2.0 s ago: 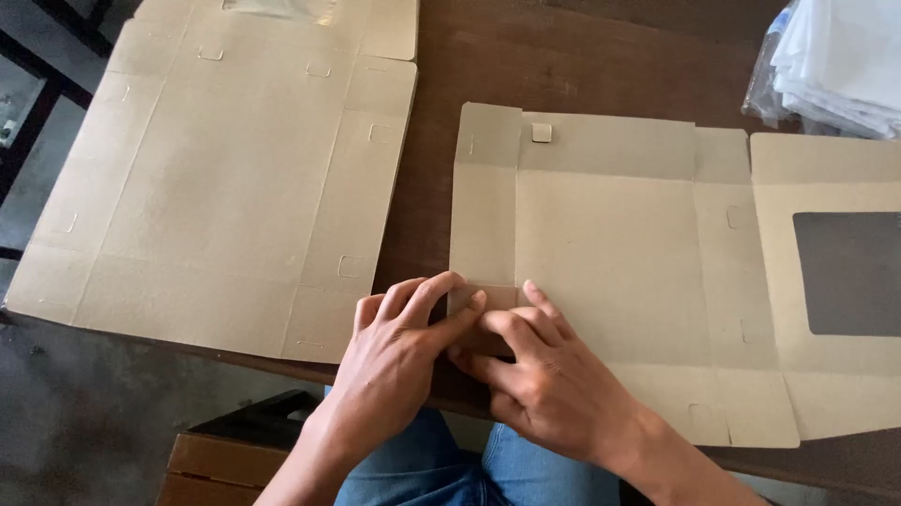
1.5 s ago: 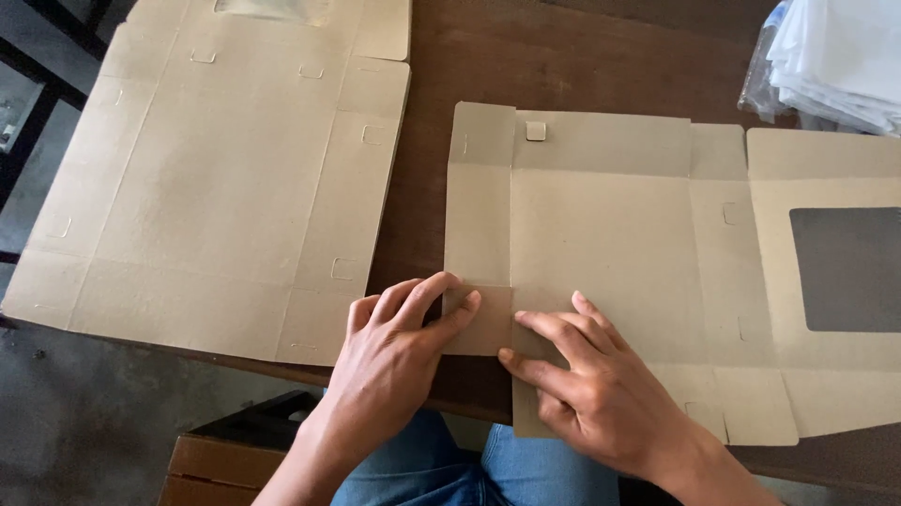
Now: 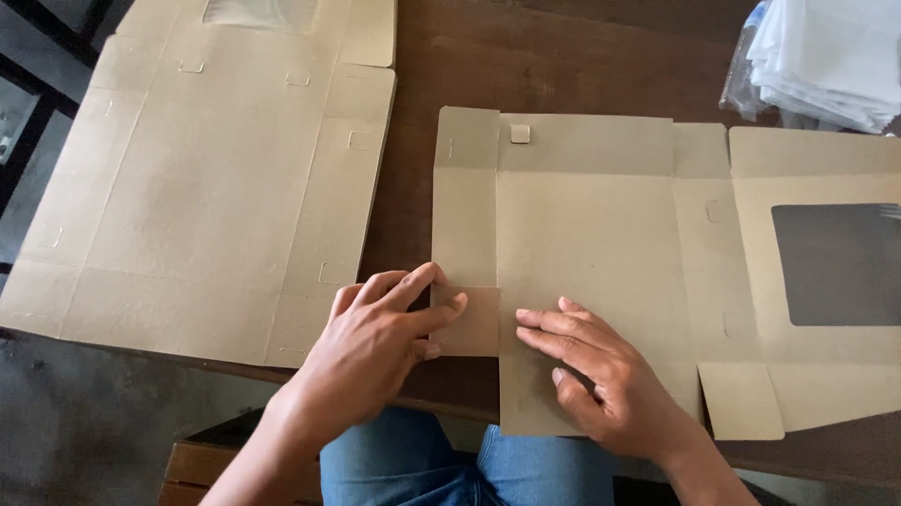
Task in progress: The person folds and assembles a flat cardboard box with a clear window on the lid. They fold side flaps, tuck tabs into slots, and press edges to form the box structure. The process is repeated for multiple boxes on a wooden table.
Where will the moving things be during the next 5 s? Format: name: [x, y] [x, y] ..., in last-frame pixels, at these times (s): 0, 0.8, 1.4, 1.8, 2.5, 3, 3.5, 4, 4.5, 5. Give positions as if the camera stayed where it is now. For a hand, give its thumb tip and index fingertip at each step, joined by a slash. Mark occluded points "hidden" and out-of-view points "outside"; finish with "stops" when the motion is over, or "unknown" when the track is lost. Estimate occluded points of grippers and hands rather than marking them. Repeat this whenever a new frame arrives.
brown cardboard box blank with clear window: [683, 271] [686, 270] [680, 274] [645, 273] [644, 267] stops
left hand: [424, 344]/[464, 308] [502, 349]/[467, 307] [390, 362]/[457, 304] [476, 452]/[478, 344] [473, 375]/[482, 361] [480, 348]/[446, 339] [484, 344]/[461, 291] [466, 346]/[508, 335] [432, 330]/[496, 330] [450, 334]/[499, 326]
right hand: [562, 370]/[518, 333] [563, 372]/[521, 330] [666, 448]/[684, 359] [631, 449]/[651, 368] [675, 398]/[653, 363] [649, 351]/[665, 353] [637, 357]/[664, 318] [636, 356]/[620, 327] [617, 359]/[600, 344] [486, 391]/[476, 362]

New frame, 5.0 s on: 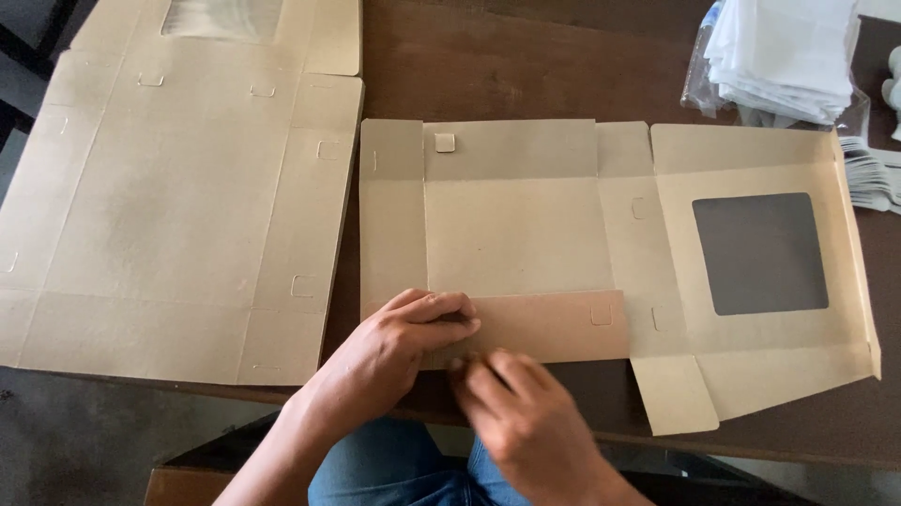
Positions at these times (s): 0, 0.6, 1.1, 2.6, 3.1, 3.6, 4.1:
left hand: [428, 340]/[477, 329] [416, 333]/[474, 331] [457, 355]/[477, 333] [449, 431]/[484, 356] [418, 378]/[452, 344] [445, 388]/[452, 349] [448, 385]/[446, 353]
right hand: [466, 395]/[455, 366] [549, 390]/[518, 360] [655, 377]/[621, 350] [669, 362]/[623, 329] [597, 390]/[570, 352] [494, 407]/[473, 360] [627, 407]/[625, 361]

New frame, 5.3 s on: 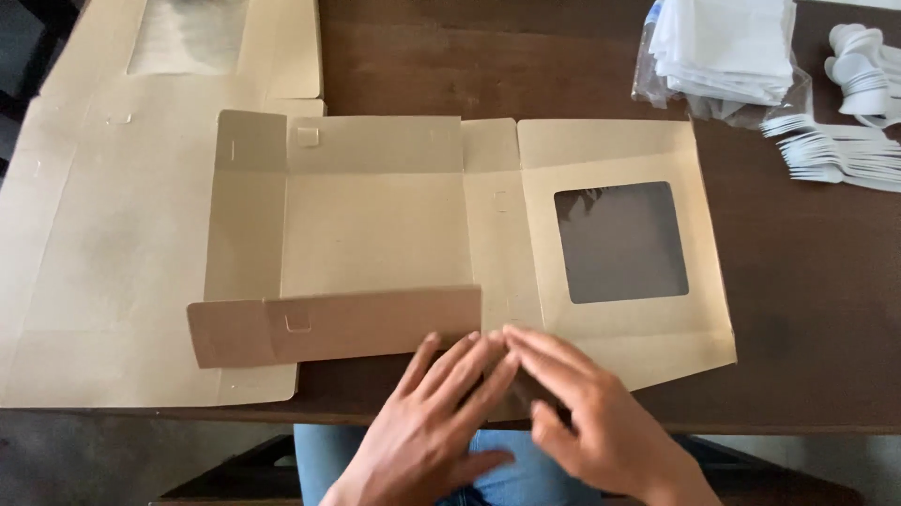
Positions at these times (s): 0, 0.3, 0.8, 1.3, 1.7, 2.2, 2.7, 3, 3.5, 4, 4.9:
left hand: [517, 464]/[514, 356] [510, 411]/[500, 365] [515, 404]/[499, 361] [495, 334]/[478, 333] [486, 322]/[471, 301] [489, 317]/[483, 280] [488, 322]/[485, 287] [483, 316]/[498, 293] [468, 318]/[496, 294] [478, 316]/[497, 294] [504, 356]/[542, 339]
right hand: [538, 404]/[507, 336] [581, 355]/[539, 309] [595, 373]/[561, 338] [548, 338]/[541, 332] [537, 326]/[545, 279] [536, 325]/[536, 286] [535, 322]/[527, 303] [530, 340]/[519, 321] [498, 367]/[482, 348] [550, 368]/[522, 341] [602, 357]/[563, 329]

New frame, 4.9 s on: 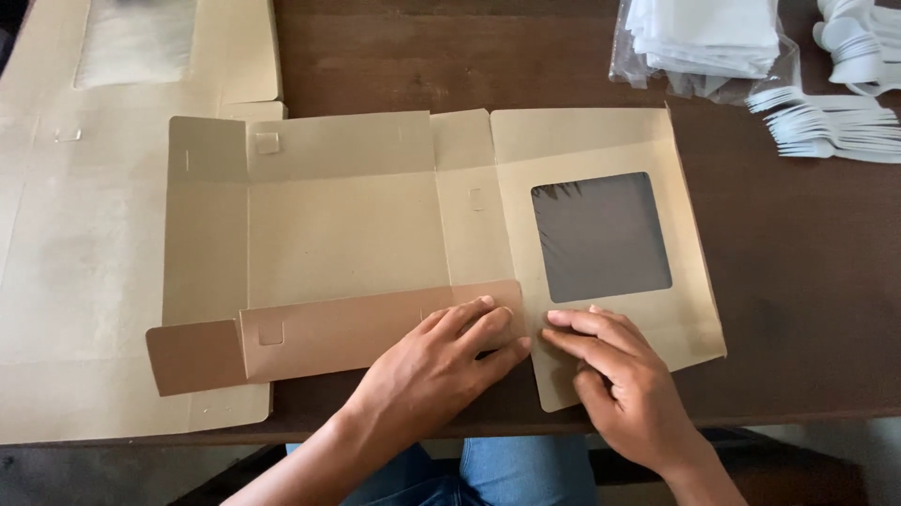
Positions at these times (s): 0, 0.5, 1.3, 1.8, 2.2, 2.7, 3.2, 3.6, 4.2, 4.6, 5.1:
left hand: [485, 361]/[523, 342] [449, 362]/[483, 349] [412, 337]/[446, 342] [413, 343]/[446, 340] [533, 434]/[513, 337] [562, 414]/[520, 359] [550, 363]/[519, 365] [541, 327]/[519, 338] [523, 335]/[540, 304] [545, 343]/[560, 317] [544, 307]/[564, 315]
right hand: [585, 358]/[544, 331] [580, 358]/[542, 336] [455, 400]/[447, 350] [524, 378]/[511, 345] [565, 366]/[549, 306] [695, 322]/[666, 277] [748, 372]/[696, 326] [689, 334]/[692, 318] [679, 331]/[698, 302] [680, 332]/[683, 318] [666, 363]/[653, 329]

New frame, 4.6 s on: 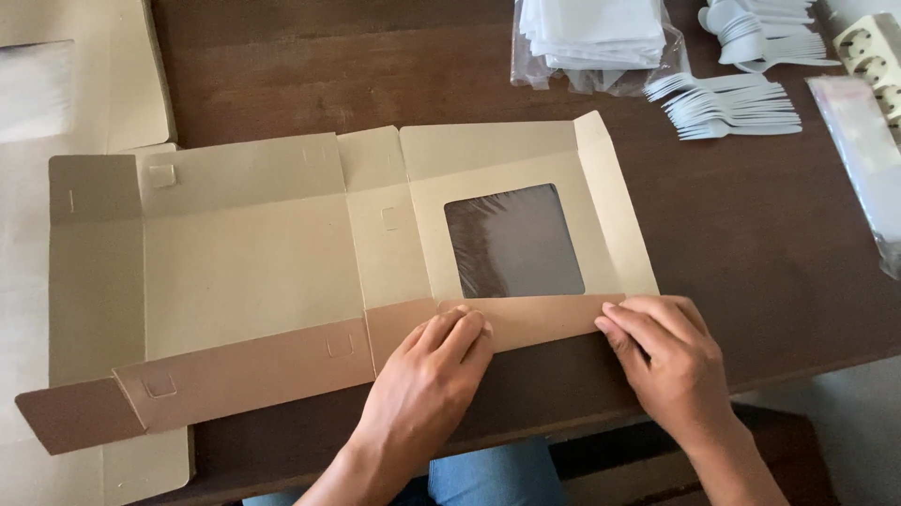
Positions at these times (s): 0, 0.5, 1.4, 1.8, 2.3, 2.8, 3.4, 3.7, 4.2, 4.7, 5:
brown cardboard box blank with clear window: [358, 273] [356, 274] [352, 275] [354, 273] [356, 274] [353, 276] [355, 273] [357, 274] [360, 271] [324, 266] [223, 278]
left hand: [473, 354]/[484, 327] [468, 318]/[490, 323] [477, 324]/[485, 319] [461, 311]/[487, 318] [462, 315]/[488, 319] [463, 315]/[487, 319] [462, 311]/[486, 316] [459, 316]/[485, 318] [120, 388]/outside [23, 394]/outside outside
right hand: [603, 324]/[605, 309] [595, 356]/[578, 324] [469, 384]/[446, 355] [571, 367]/[540, 340] [644, 344]/[615, 328] [486, 394]/[471, 357] [559, 377]/[532, 344] [633, 353]/[604, 325] [625, 353]/[604, 325] [590, 357]/[576, 327] [492, 382]/[478, 347]

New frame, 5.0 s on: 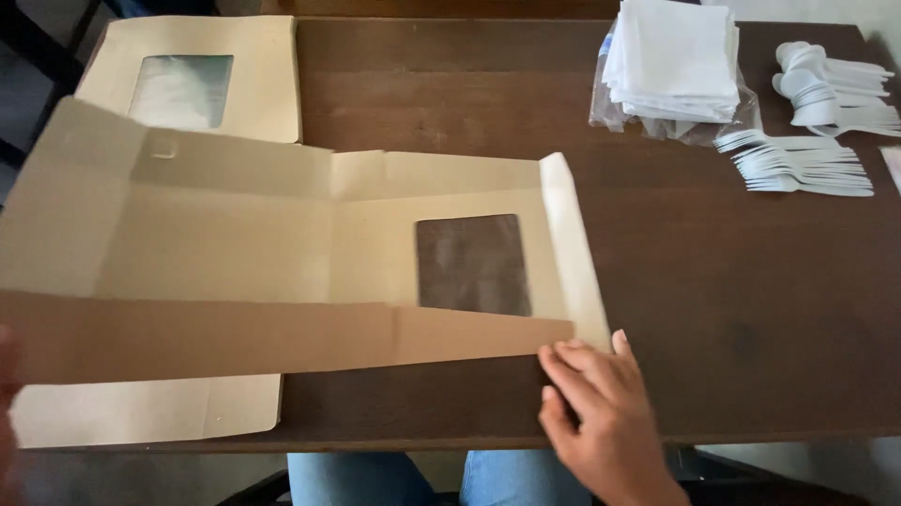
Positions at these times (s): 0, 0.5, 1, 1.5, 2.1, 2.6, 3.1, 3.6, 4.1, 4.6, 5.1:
brown cardboard box blank with clear window: [331, 259] [288, 268] stops
left hand: [33, 315]/[24, 294] [149, 375]/[119, 388] [547, 403]/[535, 344] [566, 373]/[534, 350] [547, 331]/[525, 332] [544, 327]/[528, 321] stops
right hand: [551, 388]/[543, 354] [531, 389]/[515, 355] [597, 351]/[567, 307] [604, 353]/[561, 326] [569, 339]/[566, 333] [566, 339]/[576, 331] [563, 363]/[564, 354] [553, 375]/[544, 353] [556, 375]/[545, 345] [588, 374]/[579, 346] [571, 383]/[554, 355]

